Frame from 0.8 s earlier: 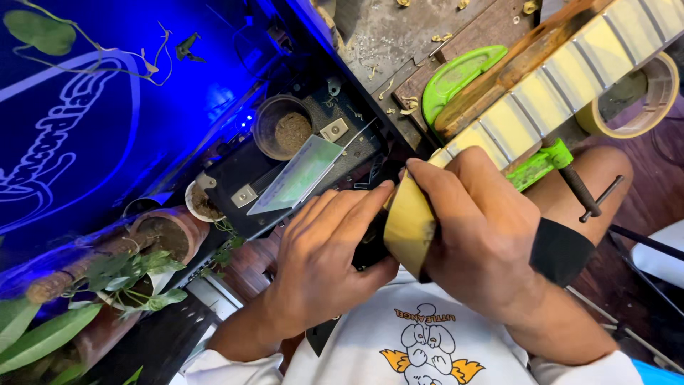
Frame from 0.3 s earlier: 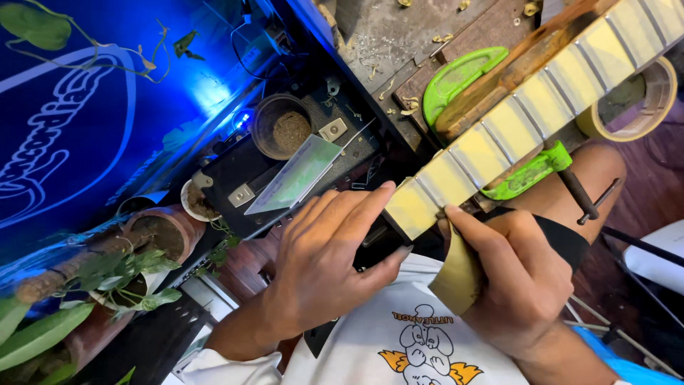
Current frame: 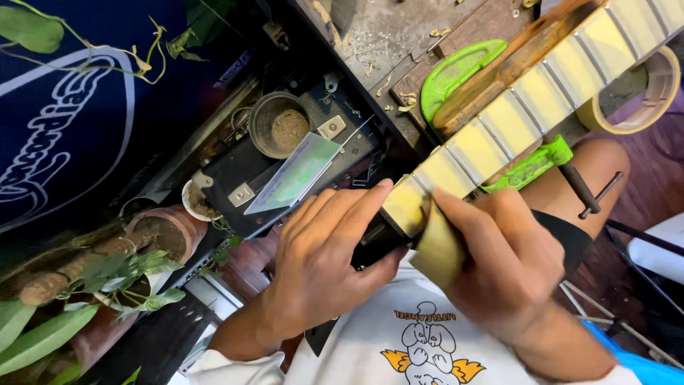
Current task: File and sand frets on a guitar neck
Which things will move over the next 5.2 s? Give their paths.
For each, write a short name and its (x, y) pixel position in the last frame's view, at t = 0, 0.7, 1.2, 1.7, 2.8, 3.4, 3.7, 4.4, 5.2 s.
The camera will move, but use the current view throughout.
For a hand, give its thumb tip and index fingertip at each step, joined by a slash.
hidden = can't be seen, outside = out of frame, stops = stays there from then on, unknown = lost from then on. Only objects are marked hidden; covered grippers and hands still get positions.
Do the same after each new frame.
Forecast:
curled yellow-backed sandpaper strip: (438, 246) (538, 309) (544, 317) (543, 305) (536, 297) (558, 281) (617, 275) (548, 145) (547, 152)
left hand: (397, 236)/(387, 182) (398, 239)/(405, 188) (387, 233)/(449, 213) (399, 237)/(441, 232) (406, 238)/(442, 238) (403, 224)/(395, 170) (410, 176)/(388, 193) (396, 168)/(380, 186) (396, 174)/(376, 182)
right hand: (429, 214)/(435, 185) (522, 257)/(533, 252) (523, 262)/(535, 255) (514, 257)/(524, 252) (500, 248)/(510, 239) (535, 223)/(543, 218) (600, 207)/(610, 204) (569, 126)/(588, 93) (596, 219)/(616, 198)

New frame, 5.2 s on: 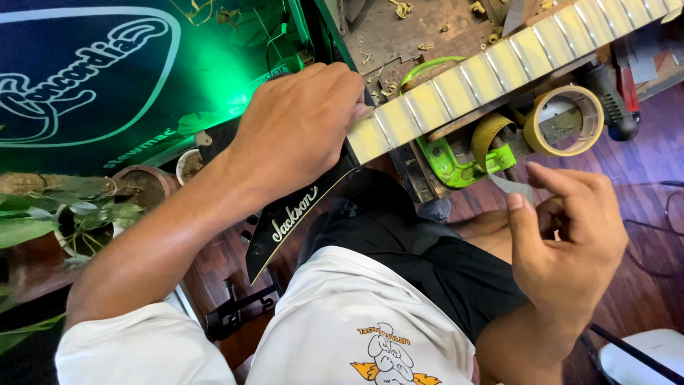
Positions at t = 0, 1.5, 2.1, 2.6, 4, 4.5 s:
piece of yellow masking tape: (368, 139) (392, 190) (384, 218) (376, 171) (390, 211) (368, 137)
left hand: (360, 107)/(342, 108) (422, 226)/(404, 239) (380, 225)/(363, 217) (364, 147)/(347, 160) (379, 220)/(360, 212) (361, 95)/(340, 110)
right hand: (517, 190)/(532, 170) (450, 197)/(451, 180) (405, 178)/(381, 144) (390, 193)/(384, 200) (408, 205)/(415, 207) (388, 163)/(386, 177)

